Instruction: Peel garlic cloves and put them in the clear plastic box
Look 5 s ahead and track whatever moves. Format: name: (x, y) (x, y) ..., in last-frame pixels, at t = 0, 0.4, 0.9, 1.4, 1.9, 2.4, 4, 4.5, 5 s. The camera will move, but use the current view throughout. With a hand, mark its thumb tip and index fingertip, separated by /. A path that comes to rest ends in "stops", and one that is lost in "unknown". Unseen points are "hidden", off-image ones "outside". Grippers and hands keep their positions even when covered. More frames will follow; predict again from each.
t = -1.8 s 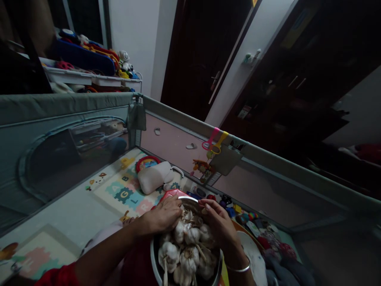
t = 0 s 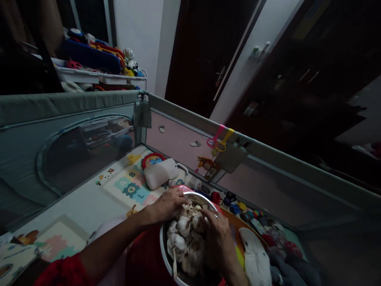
left hand: (183, 207)/(189, 206) (183, 211)/(182, 212) (178, 205)/(183, 203) (182, 204)/(183, 206) (194, 217)/(198, 214) (200, 232)/(202, 222) (210, 219)/(212, 224) stops
right hand: (206, 221)/(197, 211) (216, 216)/(214, 212) (210, 221)/(206, 215) (215, 234)/(212, 234) (211, 221)/(204, 209) (206, 217)/(209, 212) (212, 218)/(205, 226) (213, 220)/(207, 227) (212, 222)/(207, 224)

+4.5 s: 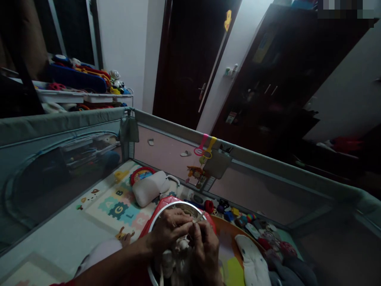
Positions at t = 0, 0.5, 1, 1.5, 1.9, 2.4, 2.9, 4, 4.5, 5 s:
garlic piece with long dry stem: (195, 223) (194, 223) (192, 224) (192, 223) (208, 226) (190, 226) (184, 228) (179, 234) (182, 242) (183, 245)
left hand: (192, 224)/(196, 226) (191, 225)/(195, 227) (189, 228)/(196, 216) unknown
right hand: (196, 224)/(191, 232) (195, 225)/(191, 228) (193, 227)/(189, 227) (193, 227)/(185, 224) (208, 234)/(203, 223) (193, 239)/(184, 234) (191, 227)/(189, 224) (193, 230)/(190, 239) (190, 231)/(186, 232) (187, 236)/(181, 230)

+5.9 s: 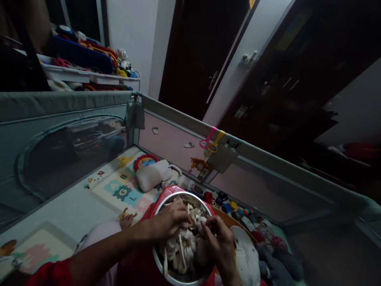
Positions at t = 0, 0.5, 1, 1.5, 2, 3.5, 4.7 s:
small garlic clove: hidden (186, 212) (196, 214) (203, 216) (203, 219) (202, 215) (201, 215)
left hand: (186, 224)/(191, 227) (179, 223)/(183, 226) (189, 215)/(194, 211) (202, 217)/(205, 217) (202, 217)/(200, 222) (195, 214)/(199, 214) (195, 215)/(196, 221)
right hand: (204, 221)/(205, 227) (187, 222)/(181, 221) (196, 218)/(194, 212) (199, 218)/(199, 211) (201, 221)/(200, 216) (205, 218)/(204, 216) (199, 221)/(201, 216)

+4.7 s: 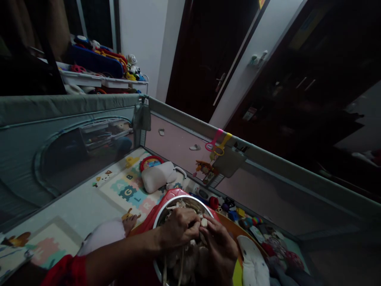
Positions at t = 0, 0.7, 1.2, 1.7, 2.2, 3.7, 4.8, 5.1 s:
left hand: (197, 222)/(198, 229) (192, 220)/(197, 218) (198, 224)/(202, 228) (198, 221)/(197, 230) (195, 218)/(200, 224) (196, 226)/(196, 231) (200, 225)/(200, 225) (199, 225)/(199, 230)

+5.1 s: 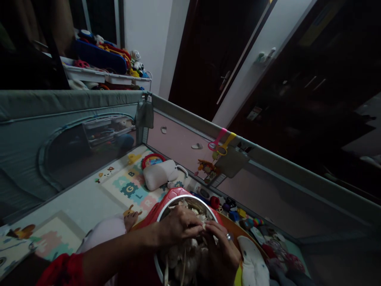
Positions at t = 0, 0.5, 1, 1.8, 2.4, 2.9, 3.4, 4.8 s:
small garlic clove: (204, 226) (205, 226) (222, 224) (206, 221) (204, 220) (206, 226) (201, 216) (199, 222)
left hand: (202, 227)/(201, 231) (200, 224)/(202, 228) (199, 227)/(197, 231) (203, 221)/(207, 222) (202, 220)/(206, 221) (201, 225)/(209, 225) (204, 217)/(208, 212) (201, 225)/(205, 217)
right hand: (206, 231)/(205, 227) (204, 231)/(205, 230) (224, 222)/(221, 224) (210, 224)/(204, 221) (207, 221)/(202, 227) (211, 222)/(205, 229) (213, 225)/(207, 229) (204, 230)/(199, 223)

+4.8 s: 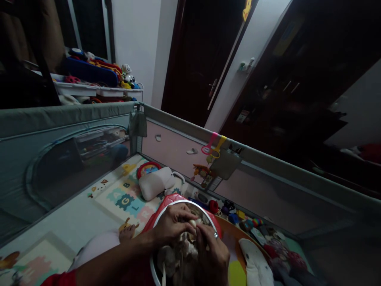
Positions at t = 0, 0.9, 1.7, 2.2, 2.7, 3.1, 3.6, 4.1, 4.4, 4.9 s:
small garlic clove: (193, 224) (196, 221) (197, 225) (196, 226) (194, 219) (189, 210) (193, 218) (196, 223) (191, 219) (187, 206)
left hand: (195, 227)/(199, 219) (194, 222)/(200, 216) (197, 228)/(202, 223) (196, 228)/(200, 223) (196, 220)/(201, 216) (192, 206)/(193, 213) (196, 216)/(194, 219) (196, 225)/(200, 226) (191, 224)/(195, 215) (192, 209)/(190, 205)
right hand: (198, 232)/(193, 225) (201, 230)/(198, 225) (202, 231)/(200, 233) (201, 231)/(196, 231) (203, 227)/(199, 233) (198, 228)/(196, 220) (196, 231)/(194, 224) (207, 227)/(204, 226) (199, 233)/(194, 220) (202, 214)/(198, 215)

